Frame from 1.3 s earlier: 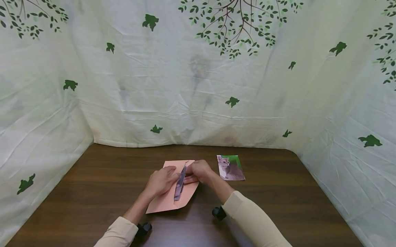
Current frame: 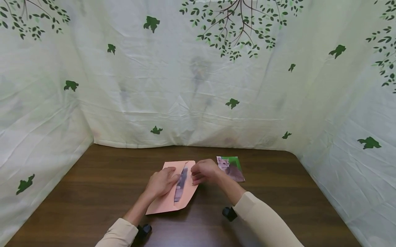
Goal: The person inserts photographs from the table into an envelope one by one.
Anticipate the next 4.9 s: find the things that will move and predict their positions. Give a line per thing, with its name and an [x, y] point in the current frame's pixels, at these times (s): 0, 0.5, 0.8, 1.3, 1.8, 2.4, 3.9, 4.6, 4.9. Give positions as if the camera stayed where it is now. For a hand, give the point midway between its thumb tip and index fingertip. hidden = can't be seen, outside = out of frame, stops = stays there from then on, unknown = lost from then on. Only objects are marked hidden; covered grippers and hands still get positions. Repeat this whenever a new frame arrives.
right hand: [185, 170] [210, 165] [224, 166] [238, 166] [239, 168] [237, 169] [232, 170] [230, 168] [231, 166]

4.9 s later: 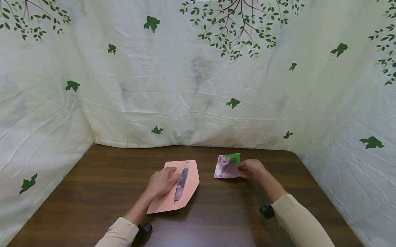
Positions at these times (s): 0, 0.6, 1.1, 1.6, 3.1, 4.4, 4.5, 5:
kitten photograph with green background: [227, 166] [226, 163] [219, 162] [211, 163] [192, 179] [184, 180] stops
right hand: [232, 166] [231, 163] [224, 163] [217, 163] [198, 174] [183, 177] [182, 178] [180, 179]

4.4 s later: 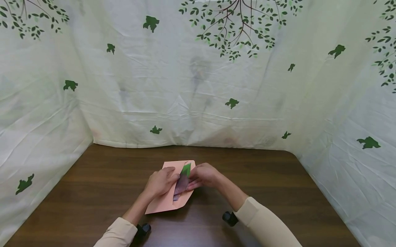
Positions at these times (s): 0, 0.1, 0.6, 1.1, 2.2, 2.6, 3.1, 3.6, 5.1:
pink envelope: [171, 188] [171, 188] [171, 188] [170, 188] [171, 188] [170, 188] [171, 188] [171, 188] [181, 182]
left hand: [170, 171] [170, 171] [170, 171] [170, 171] [170, 171] [171, 171] [170, 171] [170, 171] [177, 167]
right hand: [181, 177] [181, 178] [179, 179] [178, 177] [176, 177] [176, 177] [176, 176] [178, 178] [219, 170]

